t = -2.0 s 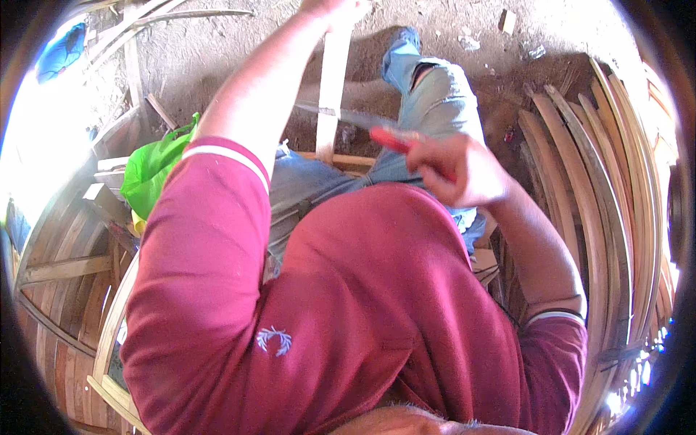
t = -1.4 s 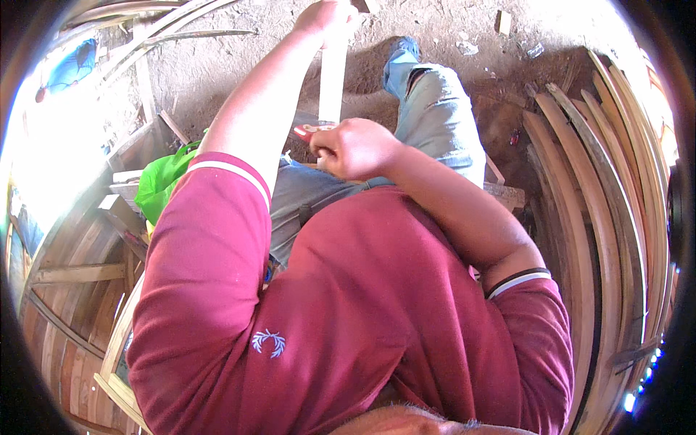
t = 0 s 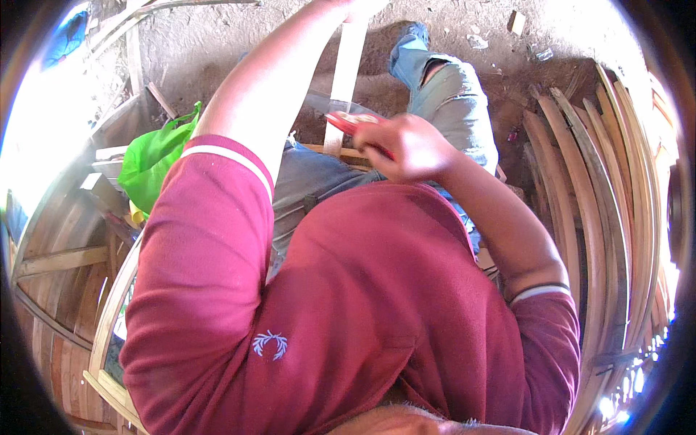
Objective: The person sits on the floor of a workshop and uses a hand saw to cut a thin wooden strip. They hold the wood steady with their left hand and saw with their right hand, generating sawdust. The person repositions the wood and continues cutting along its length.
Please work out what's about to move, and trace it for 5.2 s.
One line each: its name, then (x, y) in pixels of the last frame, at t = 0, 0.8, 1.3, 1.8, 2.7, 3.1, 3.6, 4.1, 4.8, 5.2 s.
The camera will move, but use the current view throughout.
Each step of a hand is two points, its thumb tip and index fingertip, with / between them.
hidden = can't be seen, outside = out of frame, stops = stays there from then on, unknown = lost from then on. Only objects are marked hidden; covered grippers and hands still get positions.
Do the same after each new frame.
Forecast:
red-handled hand saw: (335, 117) (338, 116) (341, 102) (350, 97) (350, 97) (349, 89) (338, 79) (315, 78) (371, 87) (379, 93)
thin pale wooden strip: (346, 76) (367, 85) (357, 77) (388, 70) (382, 65) (387, 52) (353, 69) (320, 21) (370, 51) (378, 58)
left hand: outside/(378, 0) (416, 6)/(412, 2) (305, 108)/(301, 103) (371, 131)/(359, 127) (370, 130)/(353, 116) (375, 118)/(363, 115) (358, 100)/(339, 94) (325, 93)/(287, 91) (363, 110)/(332, 96) (367, 104)/(347, 95)
right hand: (376, 153)/(369, 149) (361, 146)/(352, 139) (380, 126)/(373, 107) outside/(418, 2) outside (372, 121)/(377, 99) (359, 113)/(358, 90) (364, 111)/(358, 87) (414, 132)/(404, 117) (414, 143)/(407, 133)

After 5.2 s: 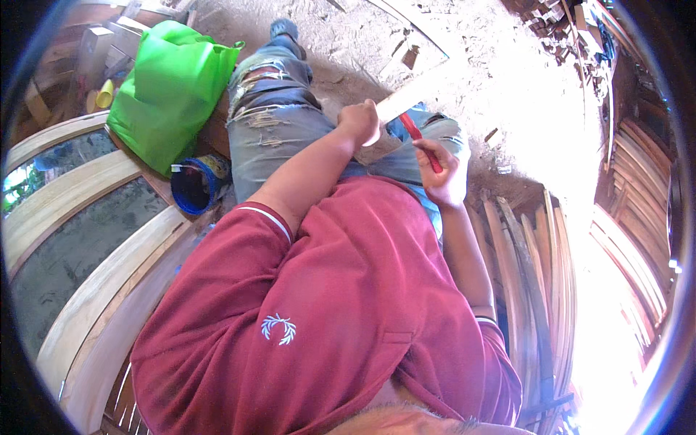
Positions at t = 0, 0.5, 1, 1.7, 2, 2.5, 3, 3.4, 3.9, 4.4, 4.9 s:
red-handled hand saw: (403, 115) (404, 107) (407, 120) (412, 119) (395, 105) (439, 150) (446, 140) (444, 114) (390, 89) (383, 90) (436, 153)
thin pale wooden strip: (407, 98) (402, 85) stops
left hand: (377, 125)/(365, 112) (368, 126)/(354, 108) (359, 135)/(366, 111) (355, 136)/(366, 111) (359, 134)/(368, 112) (361, 131)/(367, 114) (364, 132)/(376, 117) (363, 129)/(373, 117) (364, 129)/(370, 121) (364, 130)/(369, 120) (358, 132)/(367, 121)
right hand: (420, 154)/(418, 145) (426, 143)/(422, 135) (432, 157)/(428, 148) (441, 158)/(436, 151) (420, 134)/(415, 127) (465, 191)/(461, 183) (480, 175)/(474, 169) (477, 169)/(471, 157) (414, 115)/(409, 112) (406, 118)/(401, 114) (461, 191)/(456, 186)

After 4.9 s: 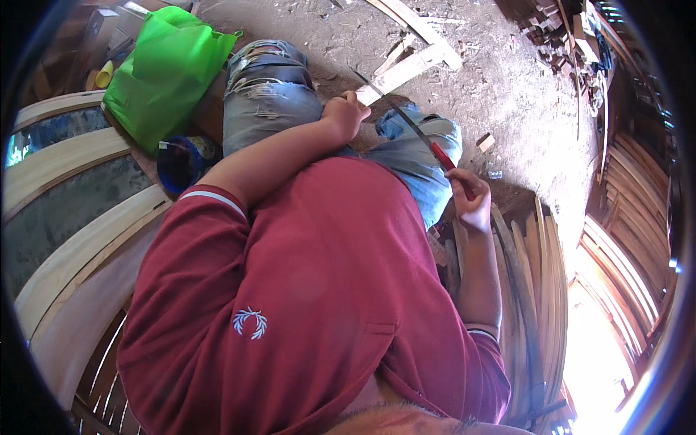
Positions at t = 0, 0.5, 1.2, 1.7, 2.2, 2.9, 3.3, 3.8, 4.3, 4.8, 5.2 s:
red-handled hand saw: (428, 144) (391, 88) (377, 83) (420, 135) (425, 126) (381, 73) (372, 79) (420, 137) (422, 98) (384, 79) (374, 79)
right hand: (454, 181)/(448, 175) (418, 120)/(412, 113) (399, 113)/(393, 107) (443, 169)/(437, 166) (454, 159)/(446, 154) (405, 95)/(398, 91) (393, 104)/(389, 98) (443, 173)/(438, 167) (455, 145)/(446, 138) (409, 102)/(401, 98) (396, 104)/(392, 98)

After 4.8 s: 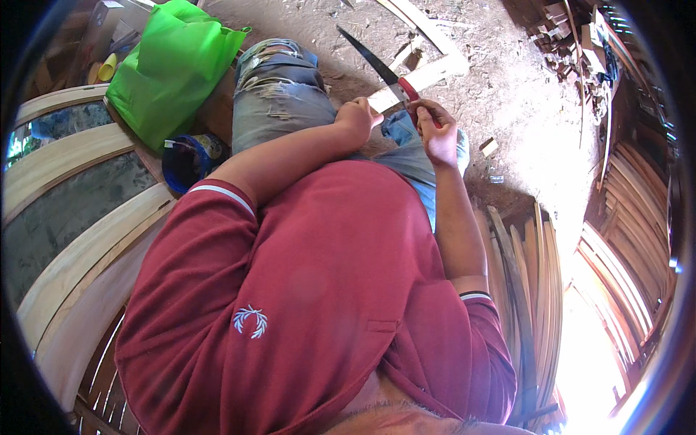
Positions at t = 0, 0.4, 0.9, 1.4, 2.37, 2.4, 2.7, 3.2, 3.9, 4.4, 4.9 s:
red-handled hand saw: (397, 85) (387, 84) (387, 87) (387, 85) (439, 157) (440, 155) (404, 84) (387, 84) (386, 85) (388, 91) (430, 152)
right hand: (420, 110)/(413, 105) (407, 111)/(403, 105) (409, 113)/(404, 107) (410, 110)/(405, 104) (466, 199)/(460, 193) (469, 198)/(463, 192) (429, 115)/(423, 107) (409, 103)/(403, 99) (406, 108)/(401, 103) (407, 122)/(402, 117) (451, 191)/(446, 187)

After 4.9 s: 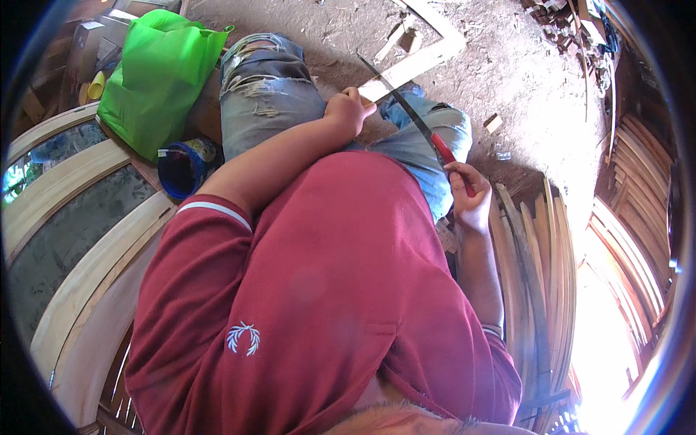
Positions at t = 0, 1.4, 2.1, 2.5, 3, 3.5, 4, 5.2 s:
red-handled hand saw: (427, 134) (430, 51) (366, 55) (383, 73) (414, 95) (397, 74) (376, 48) (427, 114)
thin pale wooden strip: (407, 69) (390, 59) (396, 55) (399, 58) (398, 58) (393, 62) (402, 51) (400, 61)
left hand: (353, 117)/(367, 106) (357, 112)/(358, 108) (363, 108)/(351, 92) (355, 104)/(347, 89) (356, 107)/(344, 93) (354, 107)/(349, 100) (364, 103)/(350, 90) (363, 104)/(349, 90)
right hand: (453, 174)/(447, 169) (465, 106)/(456, 91) (392, 77)/(384, 73) (411, 110)/(404, 102) (447, 139)/(438, 131) (431, 94)/(422, 92) (403, 73)/(394, 70) (467, 163)/(457, 156)

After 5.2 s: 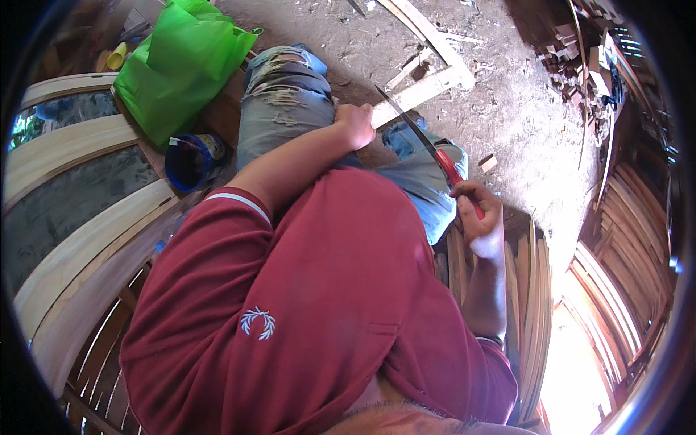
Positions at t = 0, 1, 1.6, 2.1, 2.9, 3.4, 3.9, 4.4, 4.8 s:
red-handled hand saw: (434, 152) (385, 90) (411, 128) (424, 130) (397, 89) (394, 82) (389, 95) stops
left hand: (372, 130)/(361, 115) (369, 135)/(365, 121) (373, 133)/(363, 116) (371, 136)/(364, 122) (377, 139)/(368, 122) (367, 58)/(381, 50) (371, 77)/(371, 79) stops
right hand: (463, 201)/(454, 193) (407, 119)/(398, 115) (436, 173)/(430, 171) (455, 167)/(445, 163) (422, 106)/(416, 106) (421, 113)/(415, 109) (410, 126)/(404, 122) stops

